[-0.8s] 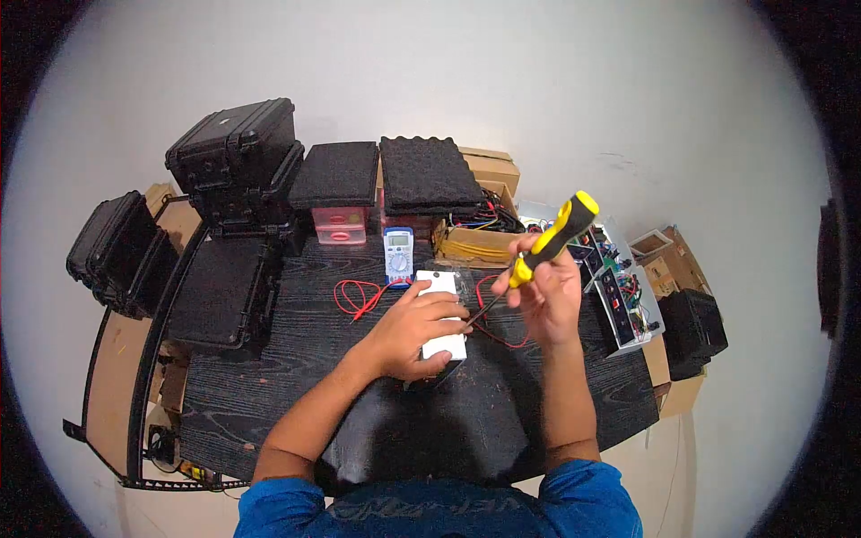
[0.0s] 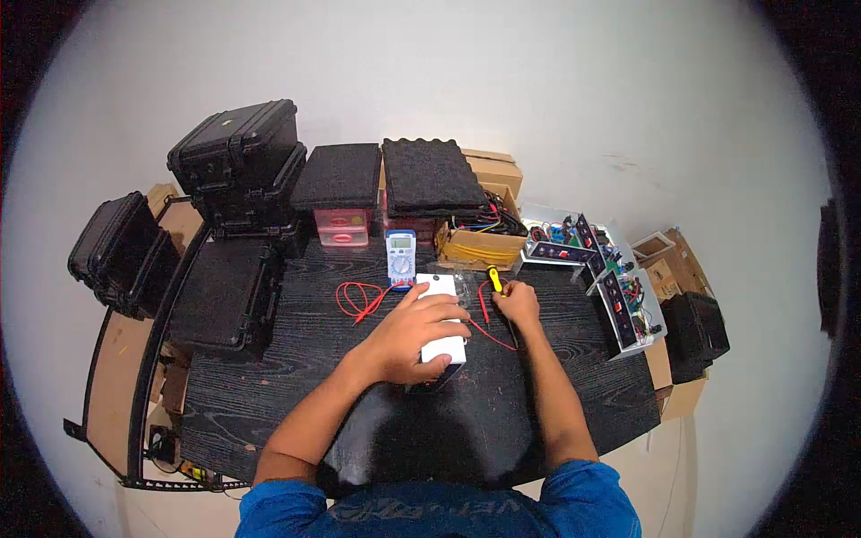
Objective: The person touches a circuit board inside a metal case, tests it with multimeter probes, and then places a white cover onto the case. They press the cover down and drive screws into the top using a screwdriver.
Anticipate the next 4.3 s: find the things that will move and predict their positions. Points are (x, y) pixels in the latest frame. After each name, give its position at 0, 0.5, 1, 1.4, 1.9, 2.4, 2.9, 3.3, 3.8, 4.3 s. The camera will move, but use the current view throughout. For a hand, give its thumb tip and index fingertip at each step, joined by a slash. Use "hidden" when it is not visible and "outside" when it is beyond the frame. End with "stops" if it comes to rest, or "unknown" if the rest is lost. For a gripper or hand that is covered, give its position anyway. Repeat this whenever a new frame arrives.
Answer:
metal case with white cover: (440, 330) (416, 330) (387, 339) (409, 348) (422, 364) stops
left hand: (445, 361)/(464, 335) (408, 362)/(439, 335) (361, 333)/(371, 316) (362, 370)/(368, 317) (378, 388)/(381, 335) (383, 388)/(382, 334) (380, 385)/(384, 337) (380, 385)/(386, 339) (380, 385)/(388, 341) (393, 389)/(401, 343)
right hand: (495, 295)/(507, 296) (441, 363)/(444, 340) (425, 368)/(413, 353) (457, 368)/(455, 347) (463, 379)/(468, 363) (466, 362)/(471, 337) (465, 389)/(473, 359) (475, 343)/(473, 333) (472, 332)/(468, 339) (461, 367)/(468, 338)

